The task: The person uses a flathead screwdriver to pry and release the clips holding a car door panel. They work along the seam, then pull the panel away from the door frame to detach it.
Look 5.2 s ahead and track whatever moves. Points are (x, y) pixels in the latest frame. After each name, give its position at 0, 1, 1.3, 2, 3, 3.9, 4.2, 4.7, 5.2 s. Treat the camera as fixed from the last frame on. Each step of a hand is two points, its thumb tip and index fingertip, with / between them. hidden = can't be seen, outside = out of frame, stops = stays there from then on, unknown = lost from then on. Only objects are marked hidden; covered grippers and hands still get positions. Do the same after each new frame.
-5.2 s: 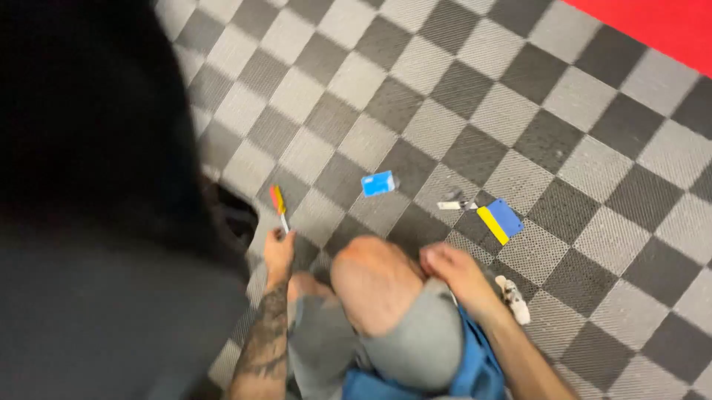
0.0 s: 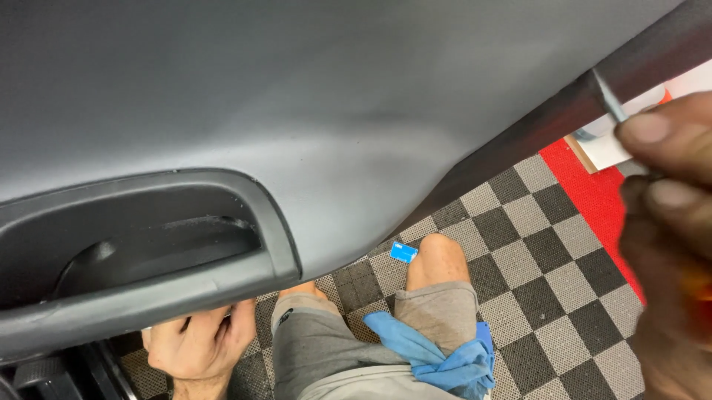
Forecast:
flathead screwdriver with red and yellow handle: hidden (671, 260) (677, 265) (667, 253) (669, 163) (611, 217) (594, 232) (648, 331) (517, 327)
left hand: (232, 275)/(234, 300) (220, 277)/(226, 299) (222, 276)/(228, 298) (221, 279)/(223, 310) (217, 280)/(224, 305) (219, 283)/(222, 308) (292, 320)/(299, 318) (569, 188)/(587, 91) (611, 340)/(577, 263)

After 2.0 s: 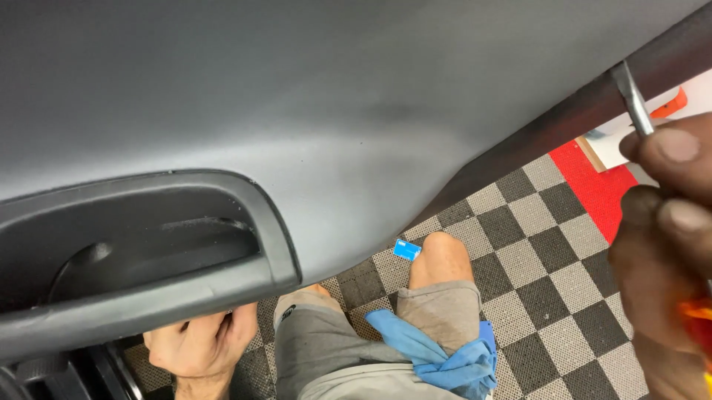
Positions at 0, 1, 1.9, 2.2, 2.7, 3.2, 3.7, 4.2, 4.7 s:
flathead screwdriver with red and yellow handle: (690, 261) (692, 167) (629, 221) (611, 236) (665, 339) (529, 332) (331, 339) hidden hidden
left hand: (229, 277)/(231, 308) (225, 279)/(232, 303) (226, 281)/(229, 306) (299, 319)/(306, 317) (586, 192)/(611, 93) (636, 353)/(597, 271) (373, 321)/(357, 316) (327, 287)/(331, 272) (334, 285)/(336, 265)
right hand: (669, 210)/(641, 153) (665, 195)/(664, 152) unknown

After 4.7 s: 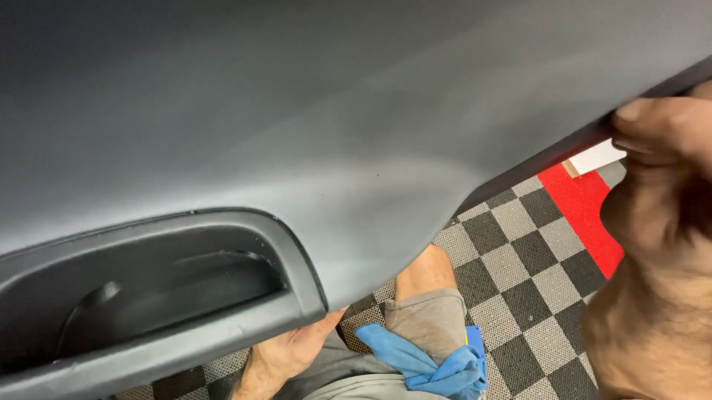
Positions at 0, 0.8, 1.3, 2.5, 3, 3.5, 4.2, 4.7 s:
flathead screwdriver with red and yellow handle: hidden (335, 318) (484, 325) (636, 274) (663, 191) (624, 321) (614, 315) (645, 320)
left hand: (345, 305)/(345, 285) (366, 323)/(359, 312) (507, 316)/(476, 300) outside/(568, 367) (465, 306)/(487, 294) (462, 273)/(469, 259) (459, 269)/(464, 256) (458, 270)/(463, 257)
right hand: (663, 109)/(622, 126) (510, 263)/(499, 251) (476, 318)/(458, 287) (550, 324)/(529, 273) (620, 258)/(608, 214) (600, 269)/(611, 233) (608, 255)/(598, 209) (607, 249)/(589, 215)

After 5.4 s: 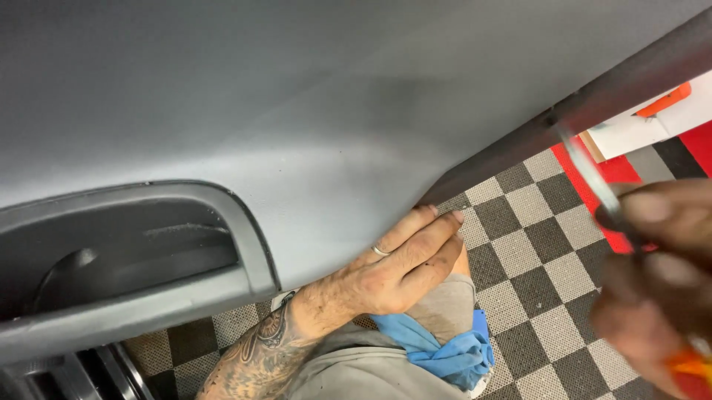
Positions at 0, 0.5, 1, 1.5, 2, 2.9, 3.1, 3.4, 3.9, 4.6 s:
flathead screwdriver with red and yellow handle: (667, 311) (684, 266) (664, 309) (675, 310) (628, 309) (641, 317) (663, 324) (596, 315) (683, 258) (670, 318)
right hand: (638, 251)/(616, 203) (653, 199)/(625, 194) (657, 191)/(640, 201) (616, 248)/(615, 192) (613, 289)/(611, 254) (585, 242)/(596, 227) (573, 283)/(611, 217) (584, 285)/(577, 226) (630, 202)/(628, 232) (570, 313)/(583, 258)

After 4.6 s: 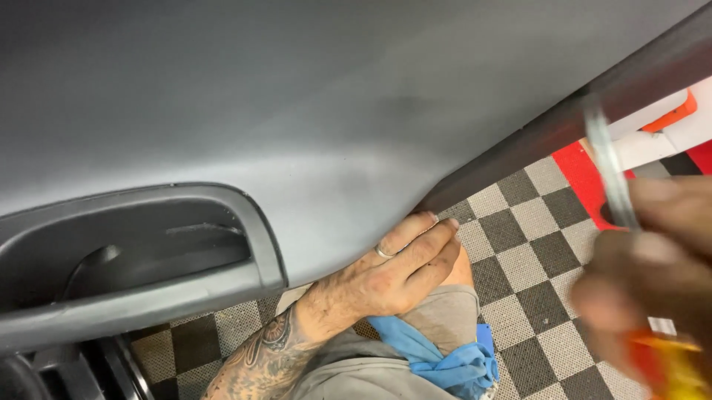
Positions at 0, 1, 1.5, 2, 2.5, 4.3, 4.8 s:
flathead screwdriver with red and yellow handle: (660, 317) (591, 320) (602, 312) (564, 318) (598, 328) hidden hidden
left hand: (450, 246)/(454, 244) (448, 243)/(454, 241) (449, 246)/(454, 243) (448, 251)/(455, 243) (463, 240)/(462, 238) (487, 278)/(503, 324) (486, 276)/(509, 319)
right hand: (567, 314)/(577, 260) (601, 242)/(588, 209) (555, 245)/(566, 285) (493, 270)/(534, 258) (569, 238)/(578, 293) unknown

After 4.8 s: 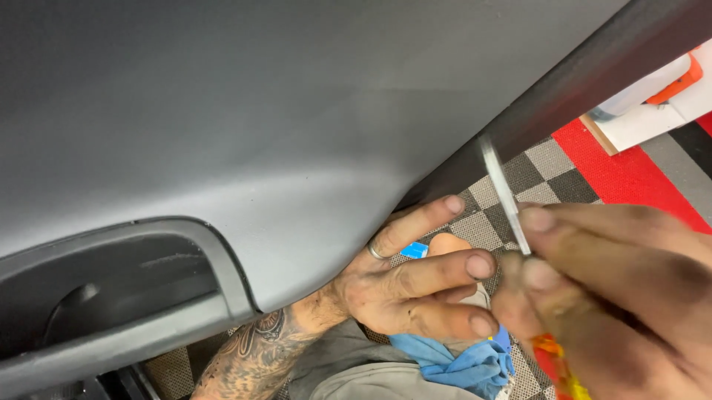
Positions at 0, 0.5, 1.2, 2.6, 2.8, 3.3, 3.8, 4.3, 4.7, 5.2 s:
flathead screwdriver with red and yellow handle: hidden (559, 329) (541, 327) (623, 320) (627, 321) (686, 188) (690, 177) (689, 187) (698, 254) (688, 286)
left hand: (465, 280)/(479, 328) (465, 280)/(485, 322) (465, 283)/(469, 309) (468, 263)/(474, 294) (464, 264)/(473, 292) (460, 260)/(472, 286) (458, 261)/(474, 280) (459, 253)/(474, 283) (459, 252)/(476, 285) (471, 254)/(477, 285)

